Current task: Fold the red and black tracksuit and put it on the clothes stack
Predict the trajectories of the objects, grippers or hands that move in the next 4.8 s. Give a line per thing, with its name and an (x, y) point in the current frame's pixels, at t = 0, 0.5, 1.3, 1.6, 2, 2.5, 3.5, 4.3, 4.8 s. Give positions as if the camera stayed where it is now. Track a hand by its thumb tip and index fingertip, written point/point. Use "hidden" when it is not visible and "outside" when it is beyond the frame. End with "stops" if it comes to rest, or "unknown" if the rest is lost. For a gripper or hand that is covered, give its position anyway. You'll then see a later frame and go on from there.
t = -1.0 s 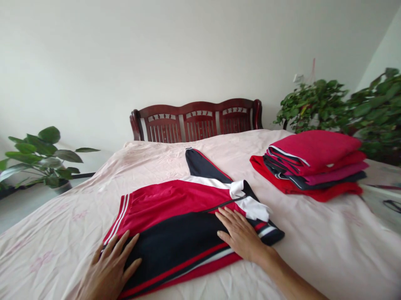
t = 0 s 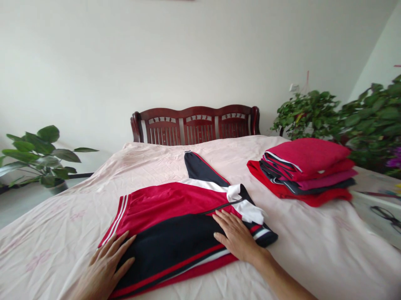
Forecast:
left hand: (131, 257)/(135, 235) (133, 258)/(136, 236) (147, 214)/(150, 216) (163, 194)/(163, 187) (150, 202)/(147, 194) (148, 200)/(146, 193) (143, 196)/(136, 185) (124, 217)/(129, 218) (161, 209)/(163, 205)
right hand: (216, 233)/(213, 215) (216, 234)/(214, 215) (203, 201)/(201, 199) (177, 188)/(176, 183) (184, 186)/(185, 181) (185, 186)/(186, 181) (209, 175)/(212, 174) (221, 175)/(218, 177) (219, 181)/(218, 181)

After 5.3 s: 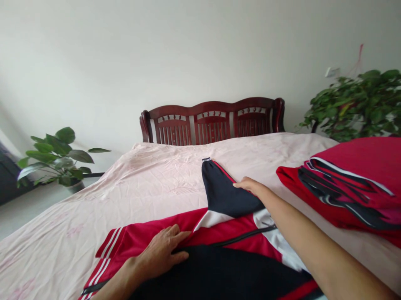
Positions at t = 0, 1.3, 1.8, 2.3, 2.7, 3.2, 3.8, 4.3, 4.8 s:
red and black tracksuit jacket: (204, 250) (207, 259) (206, 265) (202, 267) (201, 274) (202, 275) (202, 275) (201, 268) (202, 264)
left hand: (188, 255)/(193, 233) (155, 234)/(155, 216) (111, 266)/(128, 256) (112, 255)/(116, 248) (116, 235)/(113, 236) (112, 239)/(113, 224) (137, 242)/(135, 224) (135, 240)/(132, 224) (134, 239)/(129, 223)
right hand: (232, 187)/(237, 187) (230, 194)/(224, 189) (246, 201)/(242, 202) (249, 202)/(247, 203) (233, 256)/(220, 246) (227, 240)/(220, 234) (234, 207)/(237, 197) (251, 193)/(250, 192) (251, 195)/(249, 195)

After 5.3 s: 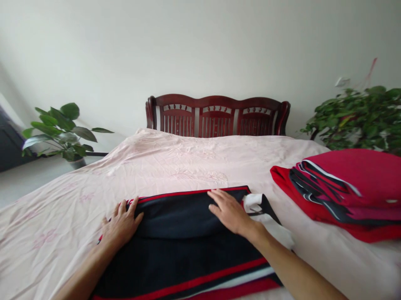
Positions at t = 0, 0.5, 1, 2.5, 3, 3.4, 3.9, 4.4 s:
left hand: (141, 210)/(136, 198) (134, 207)/(128, 197) (126, 238)/(123, 231) (158, 252)/(163, 226) (148, 249)/(153, 224) (140, 242)/(146, 221) (140, 241)/(145, 221) (137, 238)/(141, 219)
right hand: (212, 205)/(210, 193) (234, 212)/(231, 204) (225, 233)/(229, 234) (203, 243)/(197, 218) (208, 240)/(206, 219) (214, 237)/(214, 215) (216, 234)/(220, 214) (221, 230)/(227, 213)

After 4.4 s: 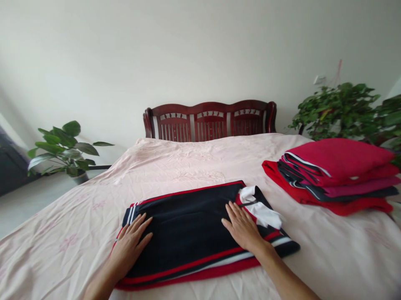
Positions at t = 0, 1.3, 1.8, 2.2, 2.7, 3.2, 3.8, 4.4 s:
left hand: (150, 233)/(151, 218) (149, 233)/(149, 217) (150, 232)/(149, 217) (149, 231)/(148, 216) (141, 231)/(141, 216) (135, 227)/(137, 215) (135, 225)/(134, 215) (132, 226)/(132, 218)
right hand: (222, 220)/(226, 206) (225, 189)/(226, 182) (221, 185)/(226, 179) (197, 220)/(198, 205) (199, 217)/(200, 204) stops

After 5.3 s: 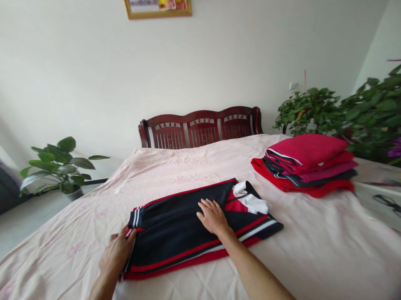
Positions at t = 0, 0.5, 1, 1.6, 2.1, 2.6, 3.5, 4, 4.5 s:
red and black tracksuit jacket: (196, 225) (194, 225) (194, 224) (194, 226) (195, 230) (196, 227) (196, 218) (214, 215) (220, 217)
left hand: (135, 226)/(127, 224) (135, 226)/(134, 235) (125, 226)/(135, 226) (130, 229)/(132, 233) unknown
right hand: (198, 212)/(198, 203) (199, 212)/(198, 203) (183, 212)/(183, 203) (239, 184)/(243, 187) (246, 189)/(248, 189) (223, 184)/(224, 180) (155, 211)/(156, 205) unknown

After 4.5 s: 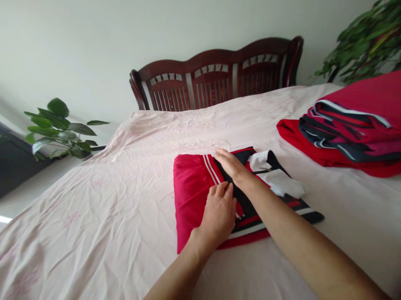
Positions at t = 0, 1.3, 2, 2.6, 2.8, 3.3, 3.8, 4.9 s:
red and black tracksuit jacket: (229, 198) (233, 200) (233, 200) (209, 207) (192, 212) (219, 212) (224, 204) (240, 207)
left hand: (235, 198)/(237, 187) (207, 260)/(213, 264) (183, 200)/(183, 196) (165, 196)/(169, 191) (146, 199)/(153, 195) (226, 197)/(221, 173) (222, 244)/(236, 209) outside/(274, 254)
right hand: (211, 153)/(206, 149) (197, 174)/(196, 164) (201, 192)/(205, 174) (178, 192)/(184, 177) (162, 196)/(168, 182) (234, 156)/(216, 160) (222, 167)/(221, 170) (206, 169)/(205, 158)

